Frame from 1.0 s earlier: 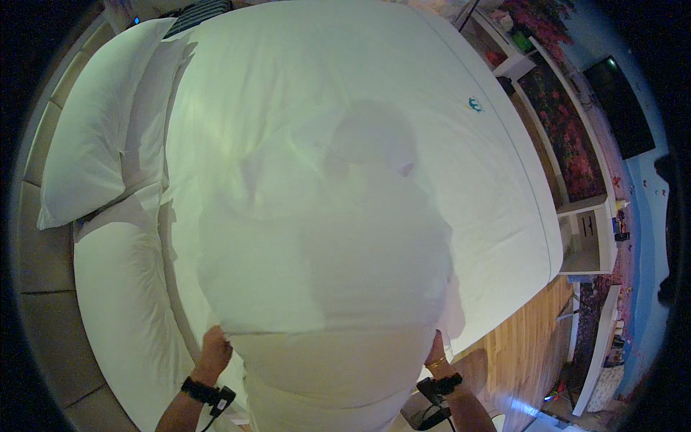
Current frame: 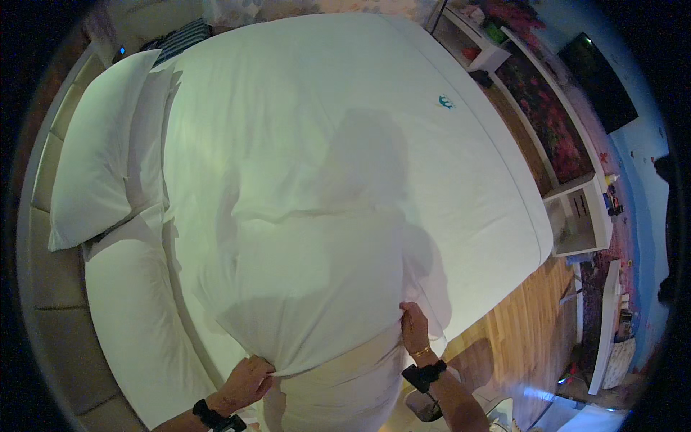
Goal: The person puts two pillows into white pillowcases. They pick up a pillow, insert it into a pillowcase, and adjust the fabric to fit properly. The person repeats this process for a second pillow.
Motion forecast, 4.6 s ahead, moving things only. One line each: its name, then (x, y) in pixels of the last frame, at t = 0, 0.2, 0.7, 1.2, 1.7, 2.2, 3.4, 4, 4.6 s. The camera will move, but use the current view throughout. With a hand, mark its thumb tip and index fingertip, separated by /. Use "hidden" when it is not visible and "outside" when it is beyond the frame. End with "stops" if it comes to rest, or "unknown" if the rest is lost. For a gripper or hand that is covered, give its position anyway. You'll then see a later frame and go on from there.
white pillowcase: (315, 275) (311, 264) (318, 279) (322, 253) (328, 293) (263, 300) (231, 273) (293, 235) (288, 290)
cream pillow insert: (329, 389) (324, 381) (330, 399) (331, 371) (331, 398) (319, 402) (343, 423) (288, 423) (288, 423)
left hand: (271, 373)/(270, 366) (274, 327)/(268, 319) (316, 389)/(317, 381) (345, 343)/(345, 333) (291, 364)/(292, 357) (283, 394)/(230, 360) (179, 342)/(211, 315) (251, 301)/(230, 270) (261, 387)/(262, 383)
right hand: (402, 312)/(399, 303) (371, 346)/(366, 336) (374, 355)/(371, 346) (383, 302)/(385, 285) (380, 378)/(386, 369) (266, 406)/(259, 391) outside (301, 365)/(307, 352) (366, 312)/(365, 306)

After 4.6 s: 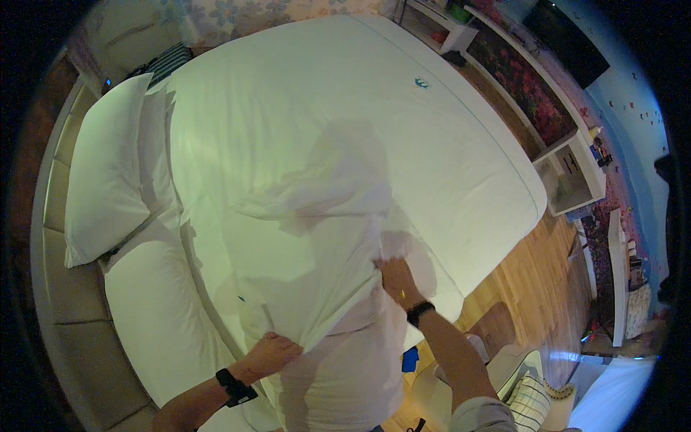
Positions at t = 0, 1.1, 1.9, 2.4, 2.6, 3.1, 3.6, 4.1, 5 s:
white pillowcase: (308, 259) (321, 315) (318, 291) (330, 314) (329, 308) (343, 289) (341, 298) (345, 293) (348, 309)
cream pillow insert: (337, 362) (330, 354) (323, 319) (331, 329) (328, 321) (322, 302) (306, 320) (301, 331) (303, 344)
left hand: (294, 359)/(294, 355) outside/(301, 431) (249, 275)/(242, 272) (269, 339)/(265, 339) (249, 293)/(255, 291) (274, 239)/(283, 237) (305, 287)/(308, 284) (307, 276)/(313, 269) (331, 298)/(335, 290)
right hand: (382, 272)/(380, 267) (396, 379)/(392, 370) (381, 279)/(374, 277) (400, 302)/(393, 305) (404, 300)/(394, 303) (411, 290)/(415, 273) (326, 278)/(326, 271) (350, 352)/(354, 343) (337, 223)/(336, 213)

